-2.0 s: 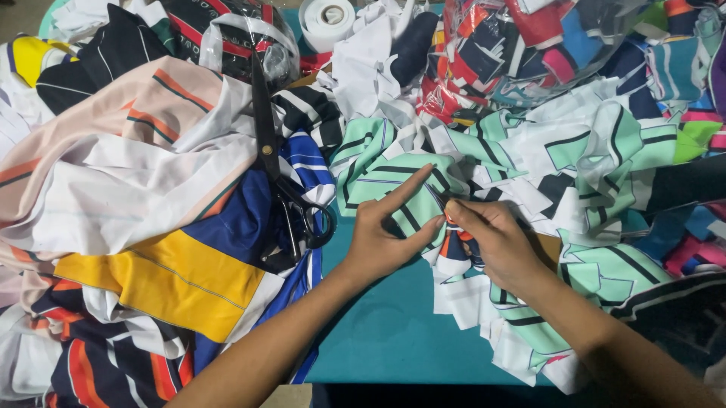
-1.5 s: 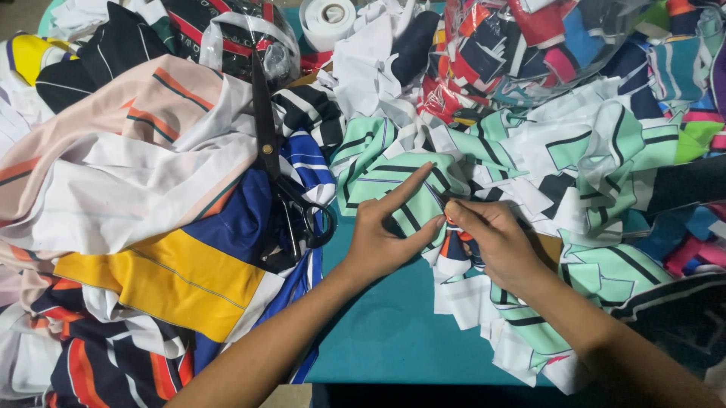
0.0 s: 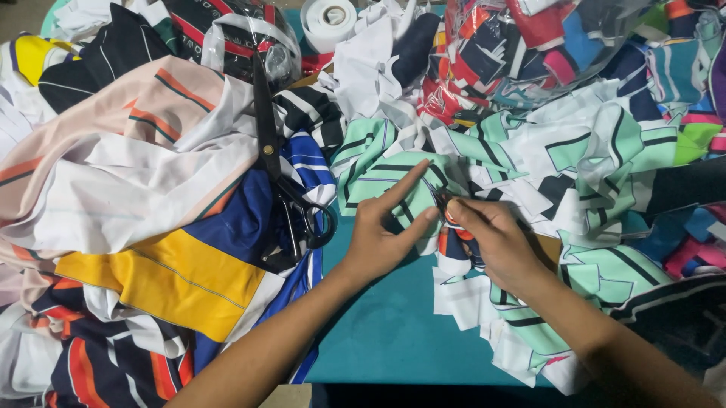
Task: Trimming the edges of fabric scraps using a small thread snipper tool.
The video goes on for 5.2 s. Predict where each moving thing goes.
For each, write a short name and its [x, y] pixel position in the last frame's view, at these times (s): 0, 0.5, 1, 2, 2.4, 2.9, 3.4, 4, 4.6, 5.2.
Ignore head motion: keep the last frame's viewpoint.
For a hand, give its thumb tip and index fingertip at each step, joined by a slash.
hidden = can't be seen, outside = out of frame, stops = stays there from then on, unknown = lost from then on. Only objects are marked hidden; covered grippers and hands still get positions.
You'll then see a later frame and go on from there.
thread snipper with fabric-wrapped handle: [451, 214] [469, 208] [484, 197] [490, 206] [476, 217] [472, 214] [480, 207] [470, 210] [481, 203] [478, 201]
mint green fabric with black stripes: [392, 179] [392, 176] [397, 178] [410, 190] [401, 191] [397, 191] [394, 191] stops
left hand: [431, 210]/[423, 162] [402, 182]/[423, 152] [412, 212]/[445, 169] [393, 181]/[398, 157] [429, 214]/[439, 228] [432, 216]/[430, 172] [427, 224]/[421, 218] [419, 212]/[435, 209] [425, 217]/[438, 199] [427, 221]/[438, 201]
right hand: [453, 204]/[431, 210] [443, 217]/[443, 209] [455, 203]/[456, 202] [466, 216]/[477, 218] [453, 235]/[468, 242] [440, 224]/[450, 224] [440, 211]/[454, 213] [437, 225]/[457, 227] [442, 218]/[461, 221] [456, 220]/[466, 218]

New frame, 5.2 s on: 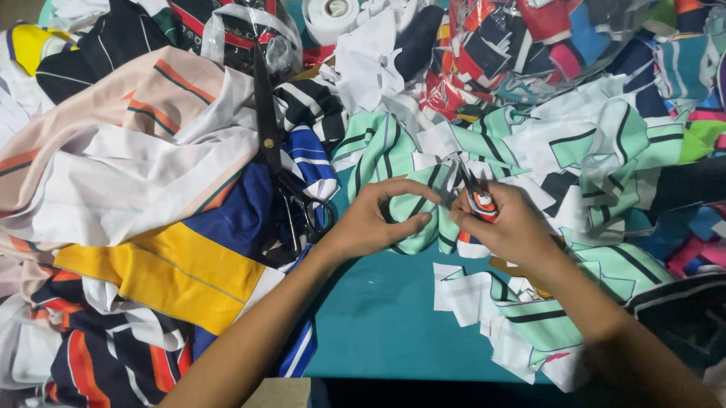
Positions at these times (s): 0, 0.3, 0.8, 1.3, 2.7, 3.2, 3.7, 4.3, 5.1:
thread snipper with fabric-wrapped handle: [480, 198] [496, 202] [478, 192] [483, 204] [469, 238] stops
mint green fabric with black stripes: [397, 181] [400, 184] [405, 190] [396, 186] [401, 197] stops
left hand: [429, 218]/[440, 197] [419, 215]/[437, 206] [418, 207]/[437, 216] [428, 224]/[438, 193] [426, 263]/[455, 217] [425, 268]/[458, 219] stops
right hand: [458, 217]/[468, 215] [472, 214]/[478, 212] [451, 203]/[467, 208] [452, 218]/[458, 213] [457, 257]/[461, 247] [456, 260]/[457, 247] stops

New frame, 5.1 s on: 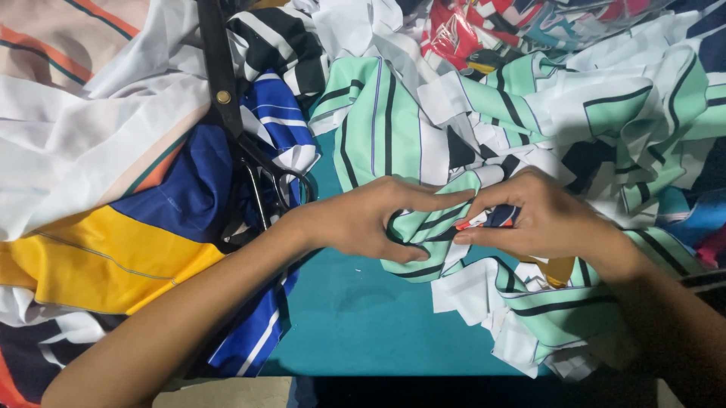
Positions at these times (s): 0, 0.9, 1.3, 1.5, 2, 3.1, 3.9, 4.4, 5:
thread snipper with fabric-wrapped handle: [478, 220] [474, 221] [473, 222] [470, 223] [481, 206] [537, 162] [503, 187] [494, 198] [499, 202]
mint green fabric with black stripes: [402, 170] [401, 169] [400, 170] [399, 169] [404, 160] [416, 149] [407, 137] stops
left hand: [428, 261]/[471, 198] [432, 262]/[475, 197] [432, 262]/[476, 197] [432, 263]/[474, 196] [435, 215]/[464, 153] [456, 228]/[437, 201] [434, 188]/[411, 186] [440, 195]/[442, 176] [411, 174]/[428, 167]
right hand: [461, 241]/[461, 228] [460, 245]/[459, 228] [459, 242]/[467, 228] [462, 244]/[467, 228] [469, 218]/[465, 208] [503, 161]/[507, 169] [458, 210]/[468, 190] [454, 213]/[452, 192] [463, 199]/[447, 163]

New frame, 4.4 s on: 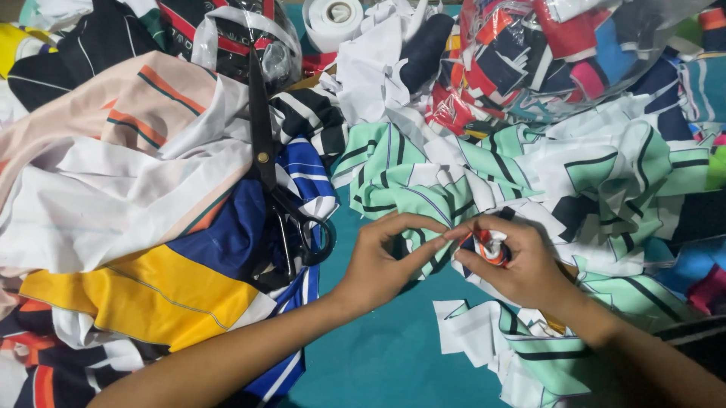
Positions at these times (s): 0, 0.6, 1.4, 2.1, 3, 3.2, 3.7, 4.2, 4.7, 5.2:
thread snipper with fabric-wrapped handle: [489, 245] [492, 248] [496, 231] [459, 249] [455, 258] stops
left hand: [442, 241]/[443, 225] [416, 223]/[430, 217] [429, 225]/[436, 203] [429, 231]/[419, 182] [435, 244]/[425, 191] stops
right hand: [454, 257]/[452, 240] [461, 246]/[446, 214] [469, 231]/[451, 207] [463, 241]/[433, 240] [453, 246]/[427, 240] [456, 250]/[431, 246] [459, 252]/[432, 247] [462, 254]/[432, 247] [464, 251]/[432, 255] [462, 250]/[431, 256]

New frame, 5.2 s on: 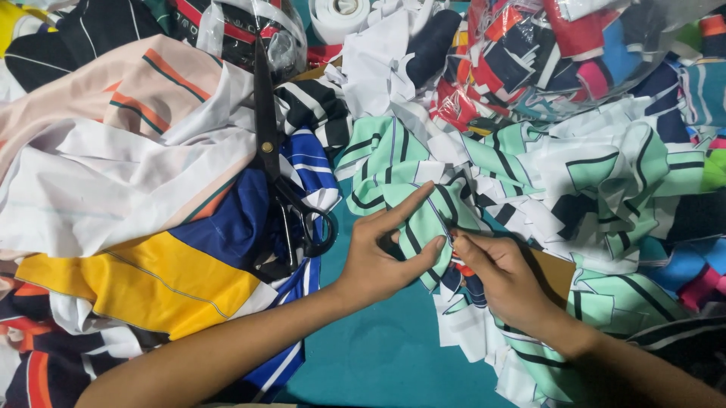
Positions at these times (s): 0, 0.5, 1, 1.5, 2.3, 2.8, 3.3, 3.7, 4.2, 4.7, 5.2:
left hand: [437, 241]/[429, 183] [438, 241]/[429, 183] [441, 243]/[433, 186] [437, 239]/[428, 181] [439, 242]/[431, 183] [444, 245]/[436, 188] [443, 246]/[438, 189] [445, 248]/[440, 192] [448, 252]/[443, 191] [428, 218]/[423, 175] [418, 216]/[415, 180]
right hand: [464, 245]/[432, 250] [462, 237]/[428, 247] [460, 239]/[432, 256] [458, 237]/[430, 255] [459, 239]/[429, 250] [458, 237]/[428, 246] [459, 238]/[433, 255] [459, 238]/[431, 249] [460, 236]/[440, 259] [460, 231]/[435, 254] [457, 237]/[431, 242]

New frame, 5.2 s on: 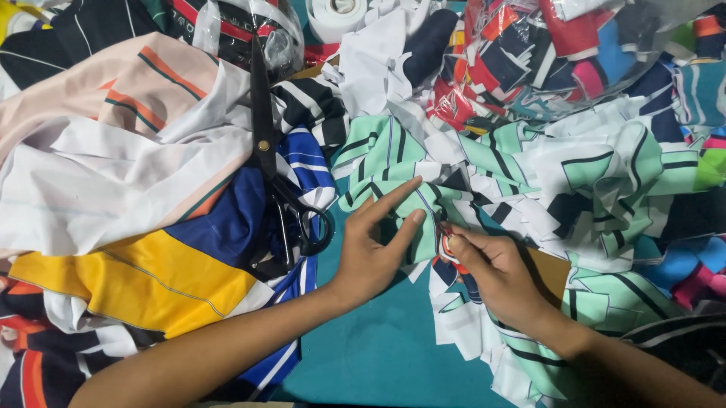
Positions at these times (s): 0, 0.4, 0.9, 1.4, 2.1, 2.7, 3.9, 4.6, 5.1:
left hand: [414, 215]/[411, 179] [432, 225]/[422, 175] [433, 227]/[425, 177] [433, 230]/[426, 180] [432, 227]/[424, 177] [433, 229]/[426, 179] [434, 234]/[432, 181] [434, 238]/[433, 186] [421, 214]/[422, 173]
right hand: [453, 236]/[428, 241] [453, 238]/[432, 227] stops

